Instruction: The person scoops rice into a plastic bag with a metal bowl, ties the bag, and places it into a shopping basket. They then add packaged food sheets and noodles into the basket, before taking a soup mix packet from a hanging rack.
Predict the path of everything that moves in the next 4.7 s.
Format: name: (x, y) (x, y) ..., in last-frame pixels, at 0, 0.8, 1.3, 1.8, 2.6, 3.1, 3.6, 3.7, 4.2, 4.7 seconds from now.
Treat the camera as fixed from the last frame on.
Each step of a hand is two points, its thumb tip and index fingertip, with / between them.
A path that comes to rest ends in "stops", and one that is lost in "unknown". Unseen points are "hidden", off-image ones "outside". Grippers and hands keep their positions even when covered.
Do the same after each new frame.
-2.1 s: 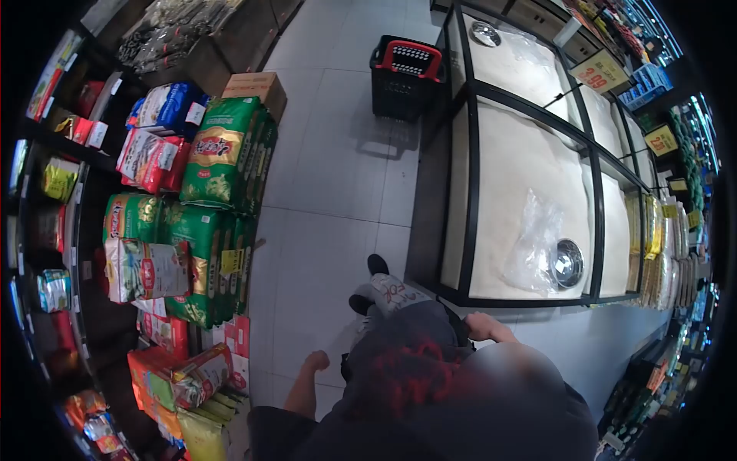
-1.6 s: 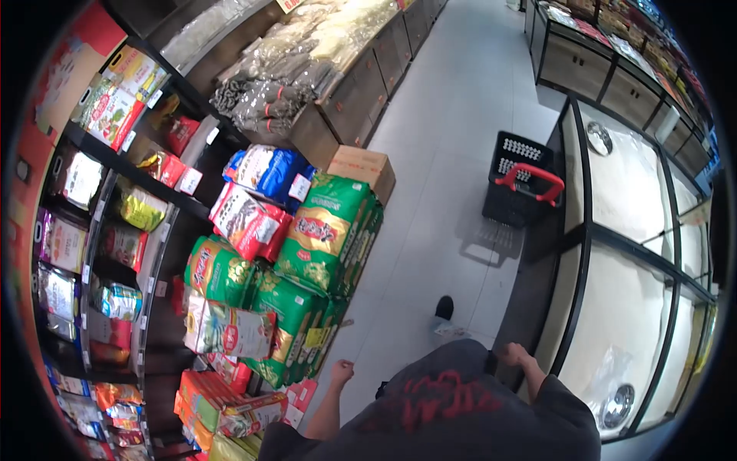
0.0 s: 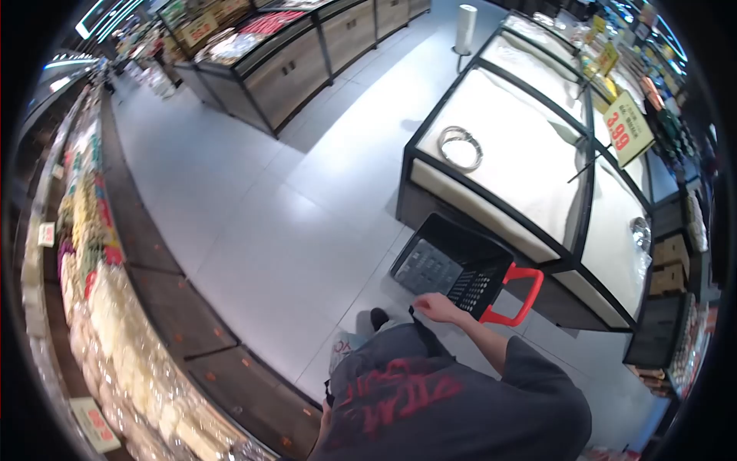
metal bowl: (459, 149) (459, 149) (459, 149) (459, 149) (459, 149) (459, 149) (459, 149) (459, 149) (459, 149) (475, 109)
left hand: (330, 383)/(334, 378) (258, 185)/(260, 187) (299, 124)/(301, 126) (308, 114)/(308, 114) (352, 73)/(350, 77) (374, 70)/(372, 74) (392, 75)/(392, 77) (403, 71)/(404, 75) (464, 71)/(466, 75) (468, 90)/(485, 93)
right hand: (418, 308)/(416, 304) (269, 4)/outside outside (404, 120)/(404, 123) (427, 111)/(430, 114) (422, 149)/(422, 152) (417, 175)/(415, 180) (427, 164)/(426, 170) (434, 151)/(435, 159) (471, 106)/(475, 106)

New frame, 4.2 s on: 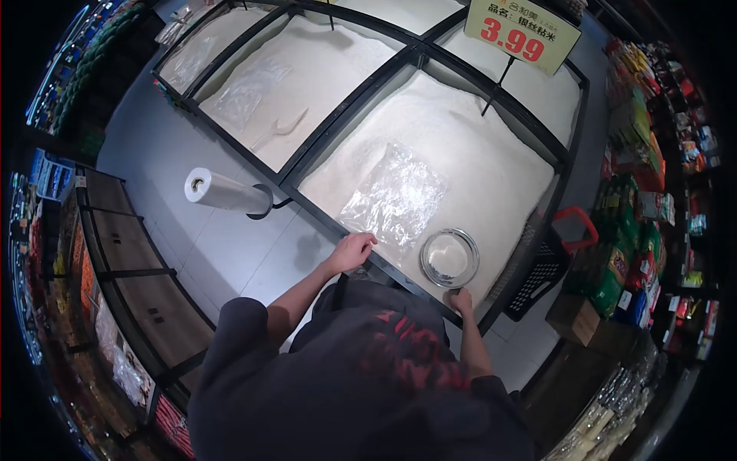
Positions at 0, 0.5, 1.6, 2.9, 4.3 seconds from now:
clear plastic bag: (394, 199) (394, 199) (410, 225) (412, 176) (418, 204)
left hand: (369, 247)/(372, 243) (371, 231)/(382, 204) (416, 195)/(413, 195) (400, 155)/(407, 168) (400, 195)/(422, 181)
right hand: (454, 296)/(457, 292) (474, 274)/(473, 266) (447, 267)/(463, 250) (448, 231)/(454, 228) (442, 235)/(465, 213)

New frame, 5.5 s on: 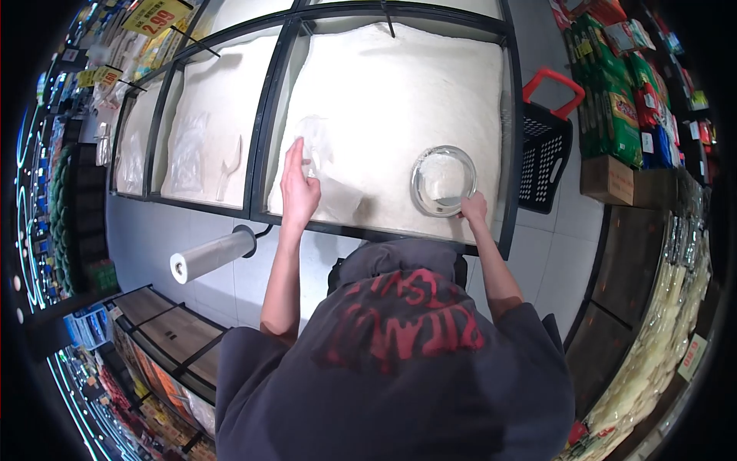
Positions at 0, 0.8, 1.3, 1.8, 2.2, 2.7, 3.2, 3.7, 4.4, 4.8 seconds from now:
metal bowl: (443, 181) (317, 96) (316, 124) (356, 144) (419, 172) (457, 155) (475, 185) (475, 204) (480, 189) (465, 192)
clear plastic bag: (322, 171) (282, 191) (265, 201) (256, 199) (289, 178) (284, 169) (309, 163) (345, 158) (357, 162) (361, 159)
left hand: (307, 181)/(300, 138) (277, 224)/(258, 191) (265, 241)/(240, 220) (257, 220)/(227, 201) (284, 195)/(254, 172) (278, 203)/(262, 174) (321, 191)/(315, 166) (368, 179)/(379, 148) (377, 169)/(392, 135) (404, 172)/(416, 139)
right hand: (464, 200)/(464, 196) (344, 85)/(320, 73) (330, 116)/(307, 115) (380, 147)/(352, 140) (441, 181)/(420, 167) (478, 177)/(475, 145) (475, 212)/(498, 187) (475, 217)/(476, 214) (499, 218)/(495, 213) (488, 220)/(481, 212)

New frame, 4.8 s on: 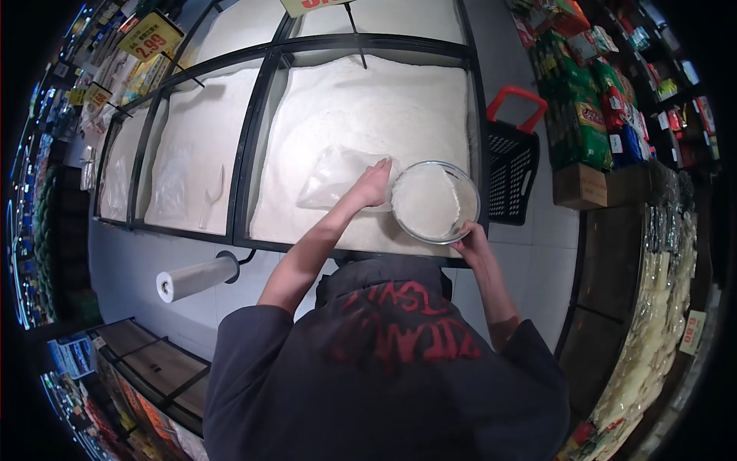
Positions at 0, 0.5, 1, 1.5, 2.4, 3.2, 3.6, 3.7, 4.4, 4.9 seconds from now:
metal bowl: (435, 203) (419, 194) (400, 195) (387, 182) (369, 155) (439, 189) (433, 207) (434, 206) (434, 208) (430, 210)
clear plastic bag: (337, 180) (333, 185) (332, 191) (331, 193) (354, 182) (352, 173) (340, 179) (337, 177) (335, 186) (337, 190)
left hand: (378, 190)/(388, 159) (375, 204)/(388, 164) (370, 202)/(377, 151) (367, 209)/(358, 153) (351, 196)/(331, 139) (340, 192)/(319, 139) (316, 202)/(293, 157) (314, 197)/(290, 154) (327, 216)/(307, 169) (328, 217)/(309, 170)
right hand: (460, 228)/(453, 222) (441, 222)/(438, 219) (420, 221)/(417, 209) (407, 197)/(413, 191) (383, 188)/(406, 147) (455, 199)/(471, 192) (448, 217)/(452, 217) (450, 215)/(453, 214) (444, 226)/(464, 216) (351, 196)/(365, 195)

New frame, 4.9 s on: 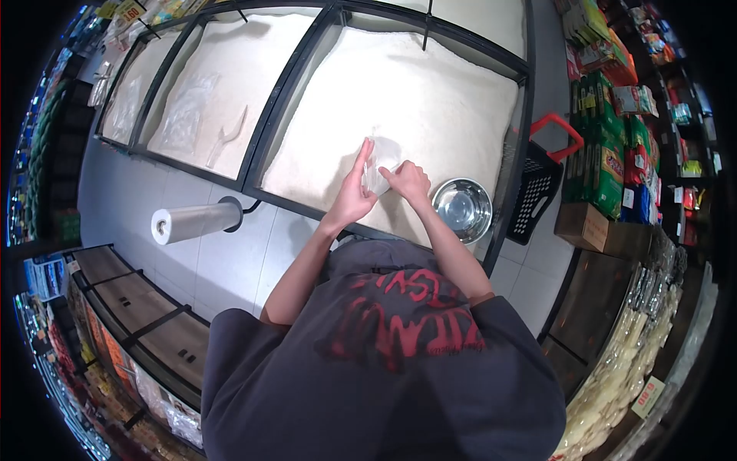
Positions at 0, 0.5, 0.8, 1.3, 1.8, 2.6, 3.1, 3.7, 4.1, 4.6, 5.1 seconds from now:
metal bowl: (461, 211) (461, 211) (461, 211) (461, 211) (461, 211) (463, 210) (459, 209) (480, 202) (458, 197) (452, 205) (481, 203)
clear plastic bag: (381, 165) (386, 161) (392, 157) (399, 161) (402, 163) (408, 160) (413, 142) (419, 173) (426, 175) (416, 170) (420, 171)
left hand: (369, 191)/(365, 137) (364, 186)/(357, 136) (367, 184)/(366, 137) (371, 187)/(378, 136) (375, 186)/(384, 139) (373, 180)/(381, 132) (373, 144)/(387, 90) (389, 179)/(401, 131) (398, 180)/(412, 137) (392, 171)/(405, 132) (404, 177)/(418, 136)
right hand: (389, 174)/(402, 177) (413, 170)/(413, 176) (426, 160)/(425, 166) (431, 157)/(436, 143) (428, 169)/(435, 151) (469, 231)/(495, 224) (467, 232)/(472, 234) (490, 225)/(504, 216) (463, 213)/(479, 201) (464, 232)/(464, 229) (490, 235)/(486, 230)

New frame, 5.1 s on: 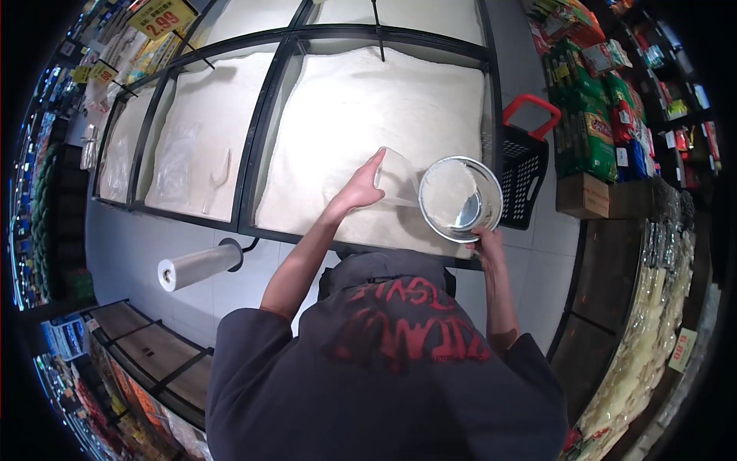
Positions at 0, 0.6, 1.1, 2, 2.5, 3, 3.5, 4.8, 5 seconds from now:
metal bowl: (461, 199) (420, 182) (374, 159) (373, 139) (435, 216) (443, 211) stops
clear plastic bag: (391, 182) (346, 189) (343, 195) (341, 184) (343, 187) (350, 188) (336, 175) (366, 192) (369, 193)
left hand: (377, 190)/(383, 148) (380, 195)/(384, 151) (351, 176)/(338, 132) (324, 185)/(310, 140) (310, 199)/(319, 178) (339, 204)/(338, 196) (322, 155)/(322, 151) (332, 192)/(338, 149) (321, 200)/(313, 158)
right hand: (477, 229)/(473, 225) (436, 213)/(434, 209) (404, 175)/(415, 147) (408, 163)/(417, 132) (450, 234)/(454, 228) (414, 208)/(424, 178) (357, 154)/(360, 159) (387, 197)/(402, 170) (394, 192)/(419, 166)

